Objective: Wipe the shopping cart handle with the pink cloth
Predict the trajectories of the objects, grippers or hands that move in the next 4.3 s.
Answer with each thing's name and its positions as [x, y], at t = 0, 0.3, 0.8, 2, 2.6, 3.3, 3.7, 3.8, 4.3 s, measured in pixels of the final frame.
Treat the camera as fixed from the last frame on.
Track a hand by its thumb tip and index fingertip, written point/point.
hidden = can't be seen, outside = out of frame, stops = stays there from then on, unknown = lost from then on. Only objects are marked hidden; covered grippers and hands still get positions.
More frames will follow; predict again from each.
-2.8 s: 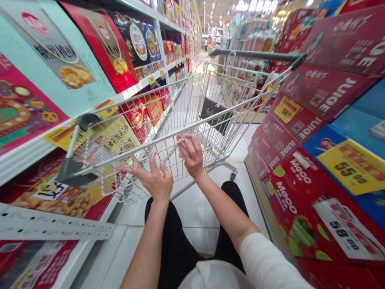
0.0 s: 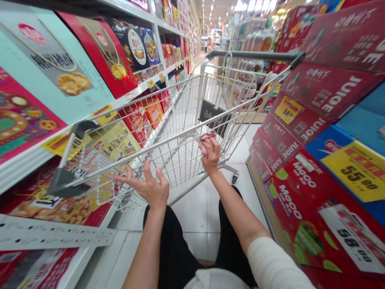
pink cloth: [206, 140] [203, 150] [196, 156] [189, 162] [200, 154] [187, 173] [199, 172] [199, 172] [191, 150]
left hand: [158, 171]/[150, 159] [161, 172]/[151, 160] [174, 175]/[173, 165] [172, 174]/[173, 165] [173, 174]/[173, 165] [173, 175]/[173, 165] [174, 176]/[174, 166] [174, 176]/[174, 166] [170, 181]/[174, 171]
right hand: [206, 149]/[201, 141] [205, 159]/[197, 151] [195, 166]/[190, 157] [191, 172]/[182, 166] [201, 166]/[193, 159] [184, 181]/[186, 172] [199, 179]/[196, 174] [198, 180]/[196, 172] [194, 159]/[188, 152]

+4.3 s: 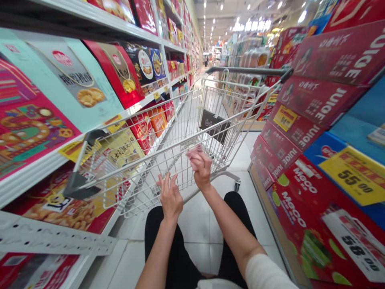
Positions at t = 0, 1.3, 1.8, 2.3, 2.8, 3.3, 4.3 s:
pink cloth: [194, 154] [150, 156] [184, 139] [167, 151] [152, 161] [179, 146] [186, 151]
metal shopping cart: [183, 142] [169, 143] [169, 142] [168, 142] [172, 141] [176, 139] [181, 136]
left hand: [174, 184]/[178, 175] [131, 185]/[134, 165] [118, 185]/[125, 167] [130, 188]/[131, 169] [141, 188]/[139, 169] [141, 186]/[138, 166] [168, 183]/[167, 170]
right hand: [197, 162]/[191, 156] [150, 168]/[141, 164] [187, 145]/[181, 143] [169, 159]/[160, 154] [152, 170]/[146, 167] [180, 158]/[171, 151] [189, 168]/[179, 159]

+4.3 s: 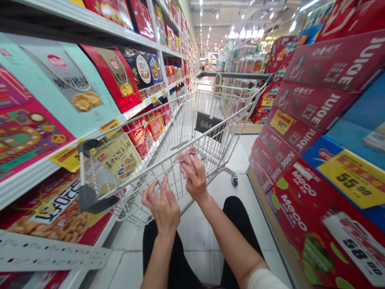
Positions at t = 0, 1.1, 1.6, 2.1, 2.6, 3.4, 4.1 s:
pink cloth: [186, 158] [186, 159] [186, 160] [182, 171] [182, 171] [188, 165] [191, 179]
left hand: [169, 192]/[167, 178] [177, 191]/[174, 183] [178, 196]/[174, 185] stops
right hand: [190, 175]/[180, 166] [190, 174]/[179, 167] [189, 176]/[178, 170] [182, 185]/[174, 179] [186, 183]/[176, 178] [191, 177]/[182, 172] [194, 186]/[187, 184]

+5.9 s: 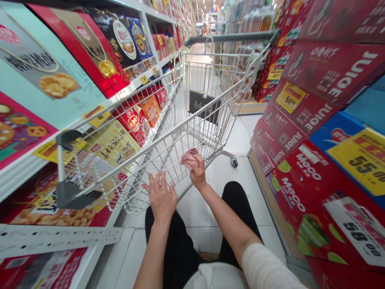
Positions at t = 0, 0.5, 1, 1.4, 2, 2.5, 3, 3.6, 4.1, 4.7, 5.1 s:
pink cloth: [189, 157] [176, 164] [172, 163] [170, 167] [171, 169] [169, 176] [168, 175] [168, 174] [165, 170] [159, 170] [166, 164]
metal shopping cart: [175, 127] [175, 126] [174, 126] [173, 125] [171, 127] [169, 128] [167, 130] stops
left hand: [171, 183]/[164, 171] [171, 180]/[165, 168] [170, 183]/[166, 169] [164, 189]/[163, 175] [159, 192]/[159, 179] [155, 195]/[155, 181] [150, 198]/[149, 183] [147, 197]/[147, 184] stops
right hand: [191, 167]/[184, 164] [178, 175]/[171, 171] [174, 176]/[167, 171] [172, 178]/[165, 174] [173, 177]/[164, 174] [170, 183]/[160, 180] [171, 183]/[161, 178] [170, 184]/[161, 179] [165, 182]/[159, 174] [164, 177]/[155, 173] [166, 176]/[157, 172]

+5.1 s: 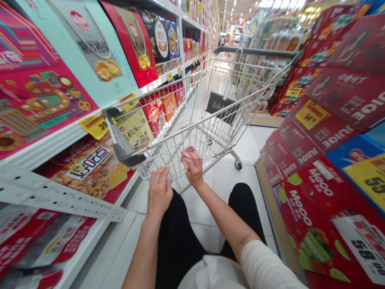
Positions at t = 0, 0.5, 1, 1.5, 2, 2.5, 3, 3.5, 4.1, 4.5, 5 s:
pink cloth: [188, 153] [179, 163] [178, 155] [151, 138] [175, 131] [137, 151] [134, 152] [160, 147] [162, 147] [170, 156] [174, 155]
left hand: [169, 178]/[171, 168] [168, 178]/[170, 168] [162, 181]/[164, 170] [161, 182]/[163, 170] [116, 164]/[127, 147] [109, 168]/[119, 143] unknown
right hand: [187, 163]/[180, 158] [179, 171]/[171, 167] [180, 166]/[171, 161] [154, 151]/[142, 144] [176, 140]/[167, 138] [125, 162]/[125, 157] [133, 166]/[132, 159] [158, 162]/[151, 157] [161, 162]/[154, 158] [169, 166]/[163, 162] [177, 165]/[168, 160]

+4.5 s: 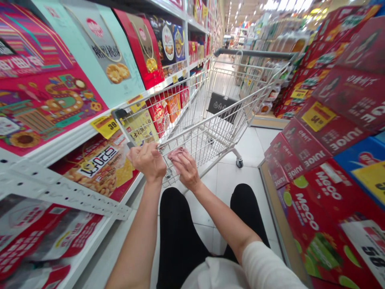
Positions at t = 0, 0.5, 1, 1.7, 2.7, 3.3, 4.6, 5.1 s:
pink cloth: [176, 154] [180, 154] [180, 154] [178, 160] [175, 165] [181, 154] [200, 154] [199, 152]
left hand: [154, 150]/[161, 146] [160, 143]/[160, 151] [160, 144]/[160, 153] [160, 143]/[160, 154] [164, 146]/[162, 155] stops
right hand: [175, 164]/[169, 160] [183, 164]/[174, 158] [182, 166]/[173, 161] [176, 170]/[170, 165] [171, 176]/[165, 172] [180, 169]/[172, 164] [201, 162]/[195, 151] [200, 163]/[195, 151]

